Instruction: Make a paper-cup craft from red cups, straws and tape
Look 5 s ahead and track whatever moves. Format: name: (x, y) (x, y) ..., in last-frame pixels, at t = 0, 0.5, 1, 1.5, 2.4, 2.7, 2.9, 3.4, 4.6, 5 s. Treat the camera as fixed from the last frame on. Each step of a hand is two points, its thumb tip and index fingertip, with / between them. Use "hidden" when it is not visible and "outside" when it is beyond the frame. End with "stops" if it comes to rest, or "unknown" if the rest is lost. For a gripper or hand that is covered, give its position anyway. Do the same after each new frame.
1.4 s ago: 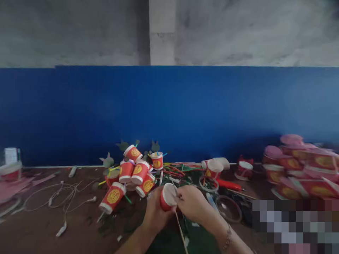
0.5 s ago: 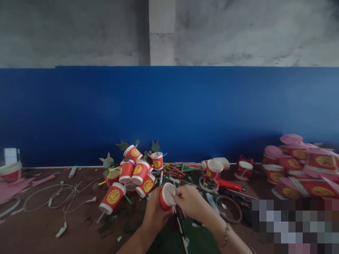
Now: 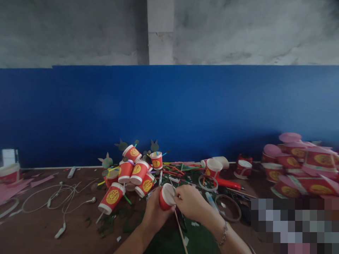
red paper cup with yellow logo: (167, 197) (169, 199) (163, 192) (161, 191) (165, 193) (166, 195) (166, 194) (165, 194) (170, 200) (173, 204)
wooden stick: (181, 231) (181, 231) (181, 231) (181, 231) (193, 225) (198, 225) (198, 225) (196, 226) (185, 216) (176, 210)
black-handled scissors: (182, 217) (184, 218) (190, 207) (196, 214) hidden hidden hidden hidden hidden hidden
left hand: (171, 206)/(168, 189) (172, 208)/(168, 191) (168, 197)/(159, 185) (167, 194)/(156, 184) (169, 200)/(162, 186) (171, 201)/(164, 186) (171, 201)/(163, 186) (170, 201)/(163, 186) (172, 206)/(169, 193) (179, 216)/(171, 194)
right hand: (177, 197)/(179, 204) (180, 197)/(182, 206) (179, 197)/(181, 206) (186, 193)/(185, 192) (187, 214)/(185, 220) (176, 204)/(186, 218) (176, 204)/(185, 217) (175, 205)/(186, 219) (173, 201)/(183, 218) (175, 213)/(196, 233)

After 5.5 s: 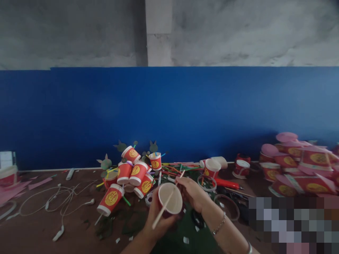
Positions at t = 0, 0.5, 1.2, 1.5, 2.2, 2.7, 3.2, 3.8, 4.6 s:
red paper cup with yellow logo: (170, 199) (161, 198) (161, 195) (165, 197) (159, 197) (160, 199) (162, 201) (158, 195) (156, 190)
wooden stick: (168, 200) (175, 186) (183, 176) (190, 175) (189, 198) (185, 187) (184, 187) (190, 195) (182, 193)
left hand: (179, 216)/(164, 187) (169, 203)/(166, 194) (169, 202)/(164, 190) (170, 204)/(164, 189) (165, 203)/(164, 194) (165, 206)/(163, 193) (167, 208)/(166, 196) (169, 202)/(168, 194) (166, 196)/(164, 192)
right hand: (173, 178)/(175, 186) (180, 171)/(182, 178) (183, 167)/(185, 176) (193, 163)/(194, 171) (168, 186)/(170, 189) (170, 188)/(171, 193) (173, 193)/(173, 195) (169, 188)/(171, 190) (167, 194)/(168, 195)

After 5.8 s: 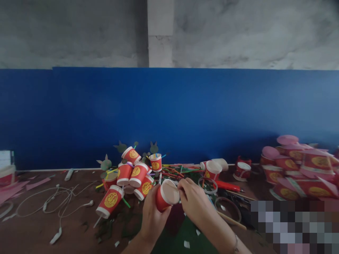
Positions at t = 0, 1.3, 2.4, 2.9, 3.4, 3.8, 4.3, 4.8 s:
red paper cup with yellow logo: (167, 195) (176, 212) (171, 199) (170, 201) stops
wooden stick: (215, 211) (179, 212) (196, 176) (192, 176) (204, 169) (199, 169) (183, 188) (181, 188)
left hand: (164, 202)/(158, 186) (180, 224)/(173, 196) (172, 213)/(165, 191) (172, 212)/(166, 191) (172, 213)/(168, 193) (172, 211)/(163, 194) stops
right hand: (182, 189)/(178, 192) (177, 177)/(179, 195) (203, 160)/(201, 171) (193, 162)/(192, 174) (210, 158)/(209, 166) (194, 166)/(192, 175) (175, 194)/(174, 192) (176, 193)/(175, 192)

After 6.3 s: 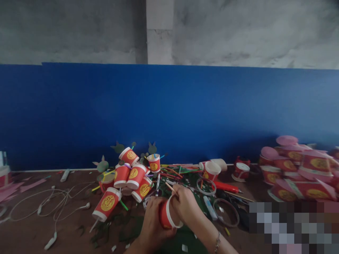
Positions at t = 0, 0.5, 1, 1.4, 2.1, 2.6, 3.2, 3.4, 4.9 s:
red paper cup with yellow logo: (169, 214) (169, 210) (165, 202) (167, 206) (166, 204) (169, 211) (165, 200) (166, 201) (168, 222)
wooden stick: (183, 198) (194, 205) (179, 199) (180, 200) (181, 200) (190, 207) (209, 208) (209, 212) (193, 182)
left hand: (170, 221)/(167, 202) (169, 216)/(169, 200) (163, 209)/(161, 192) (168, 209)/(164, 195) (169, 210)/(161, 193) (173, 212)/(172, 202) (162, 205)/(157, 188) (162, 207)/(162, 190) (171, 226)/(162, 203)
right hand: (176, 199)/(175, 199) (177, 203)/(175, 202) (175, 198)/(173, 200) (173, 196)/(173, 201) (172, 196)/(171, 200) (175, 201)/(171, 200) (180, 193)/(176, 195) (179, 194)/(174, 196) (212, 166)/(207, 176)

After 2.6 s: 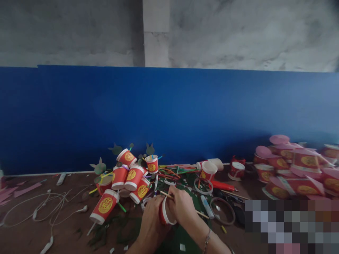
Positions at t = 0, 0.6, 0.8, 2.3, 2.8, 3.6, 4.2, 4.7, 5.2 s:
red paper cup with yellow logo: (167, 212) (162, 200) (163, 201) (166, 222) (168, 208) (169, 209) (166, 208) (162, 210) (162, 207)
wooden stick: (184, 205) (201, 204) (201, 208) (189, 181) (192, 196) (188, 207) stops
left hand: (171, 212)/(170, 202) (160, 206)/(155, 189) (160, 208)/(160, 191) (168, 226)/(159, 204) (172, 221)/(163, 198) (159, 208)/(158, 195) (170, 217)/(162, 194) (168, 211)/(163, 195) (164, 204)/(161, 194)
right hand: (173, 201)/(169, 200) (177, 192)/(174, 195) (176, 194)/(172, 196) (208, 166)/(203, 175) (192, 198)/(188, 198) (191, 188)/(187, 187) (187, 189)/(184, 186) (189, 205)/(185, 201) (181, 204)/(184, 205)

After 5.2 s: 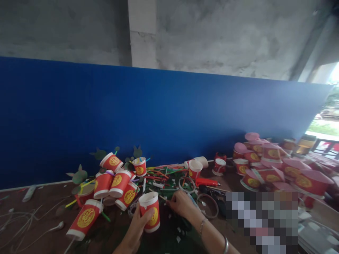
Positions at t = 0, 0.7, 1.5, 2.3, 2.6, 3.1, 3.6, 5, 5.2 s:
red paper cup with yellow logo: (150, 211) (149, 206) (148, 204) (151, 193) stops
black-handled scissors: (181, 218) (181, 218) (173, 218) (174, 213) (166, 216) (166, 217) (167, 217) (172, 218) (171, 216)
green straw: (168, 200) (170, 190) stops
left hand: (152, 207)/(149, 197) (145, 199)/(149, 197) (144, 196)/(149, 197) (143, 186)/(154, 187) (146, 188)/(157, 190) (147, 187)/(158, 192) (149, 187)/(154, 190) (154, 188)/(153, 189) (154, 190)/(153, 189)
right hand: (170, 205)/(173, 205) (180, 198)/(176, 194) (183, 217)/(173, 213) (172, 204)/(164, 203) (165, 208)/(158, 222) (165, 210)/(157, 218) (163, 212)/(161, 205) (166, 210)/(159, 205) (164, 212)/(162, 202)

